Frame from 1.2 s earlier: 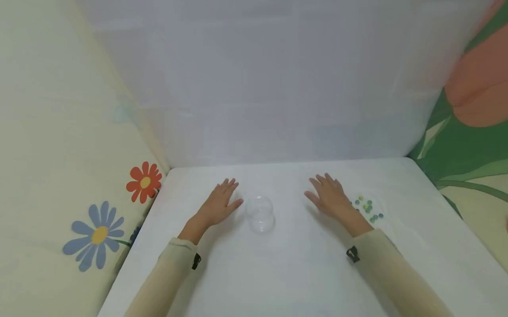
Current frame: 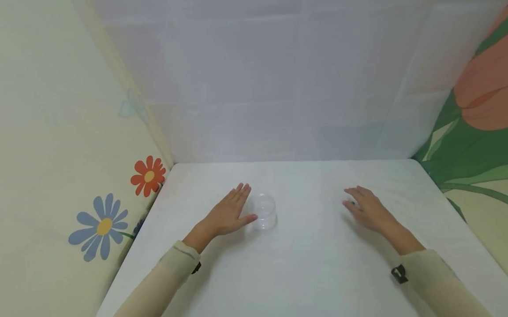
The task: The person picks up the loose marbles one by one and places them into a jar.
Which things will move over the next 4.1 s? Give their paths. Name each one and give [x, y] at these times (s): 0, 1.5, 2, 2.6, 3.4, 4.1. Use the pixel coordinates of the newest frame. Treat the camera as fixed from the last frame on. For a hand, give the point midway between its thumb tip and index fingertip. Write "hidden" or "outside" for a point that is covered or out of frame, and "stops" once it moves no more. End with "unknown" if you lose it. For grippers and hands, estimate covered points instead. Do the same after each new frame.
dark blue glass marble: [383, 217] [383, 217] [383, 217] [384, 216] [380, 208] [365, 209]
right hand: [336, 195] [372, 209] [374, 217] [375, 217] [371, 210] [357, 211]

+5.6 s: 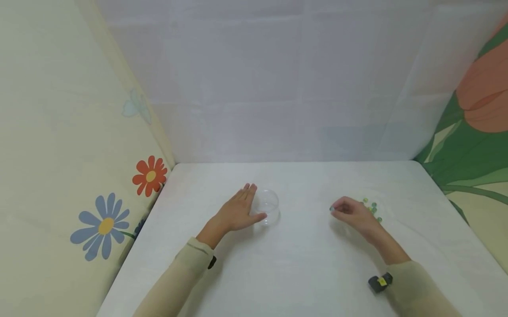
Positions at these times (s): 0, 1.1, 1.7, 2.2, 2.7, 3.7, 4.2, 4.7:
dark blue glass marble: [332, 210] [309, 205] [298, 202] [289, 200] [279, 199] [274, 198] hidden hidden
right hand: [323, 210] [300, 206] [289, 203] [281, 202] [271, 200] [265, 200] [266, 200] [281, 204]

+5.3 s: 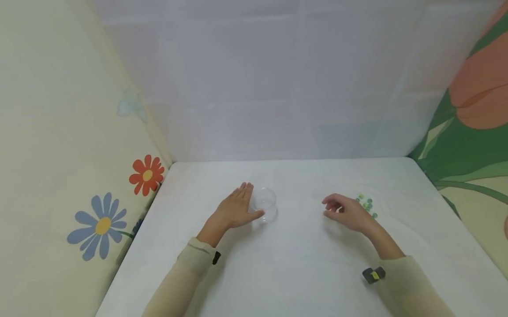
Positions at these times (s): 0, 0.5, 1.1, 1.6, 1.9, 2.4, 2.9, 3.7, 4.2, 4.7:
right hand: [316, 208] [345, 210] [363, 210] [366, 213] [368, 215] [369, 217] [367, 216] [368, 217] [370, 215] [364, 213]

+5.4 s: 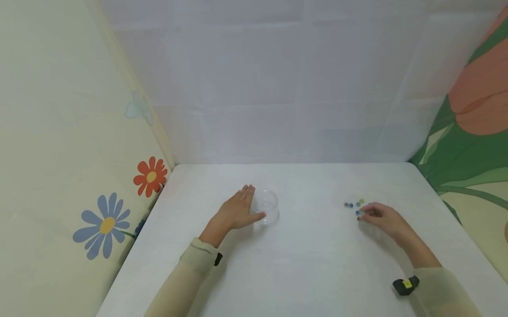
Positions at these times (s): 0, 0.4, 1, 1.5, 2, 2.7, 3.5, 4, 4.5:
green glass marble: [361, 213] [356, 212] [350, 211] [342, 212] [335, 211] [326, 210] [317, 207] [304, 204] [294, 203]
right hand: [351, 215] [346, 214] [339, 213] [332, 212] [324, 211] [316, 210] [306, 208] [294, 206] [285, 205]

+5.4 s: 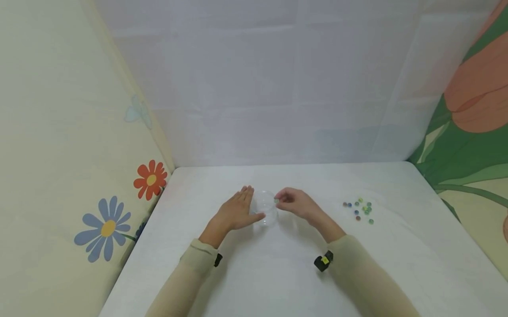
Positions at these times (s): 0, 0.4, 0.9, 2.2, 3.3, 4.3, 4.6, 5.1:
right hand: [267, 202] [264, 202] [262, 201] [305, 203] [331, 208] [350, 210] [355, 211] [358, 215]

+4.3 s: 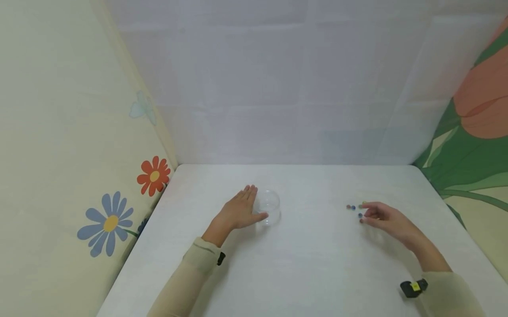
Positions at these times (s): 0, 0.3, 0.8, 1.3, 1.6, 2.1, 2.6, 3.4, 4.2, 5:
green glass marble: [374, 225] [374, 225] [374, 225] [374, 225] [374, 225] [374, 225] [375, 225] [373, 224] [365, 222] [358, 221]
right hand: [354, 212] [358, 214] [362, 218] [365, 223] [366, 225] [365, 226] [365, 225] [366, 226] [356, 224] [349, 222]

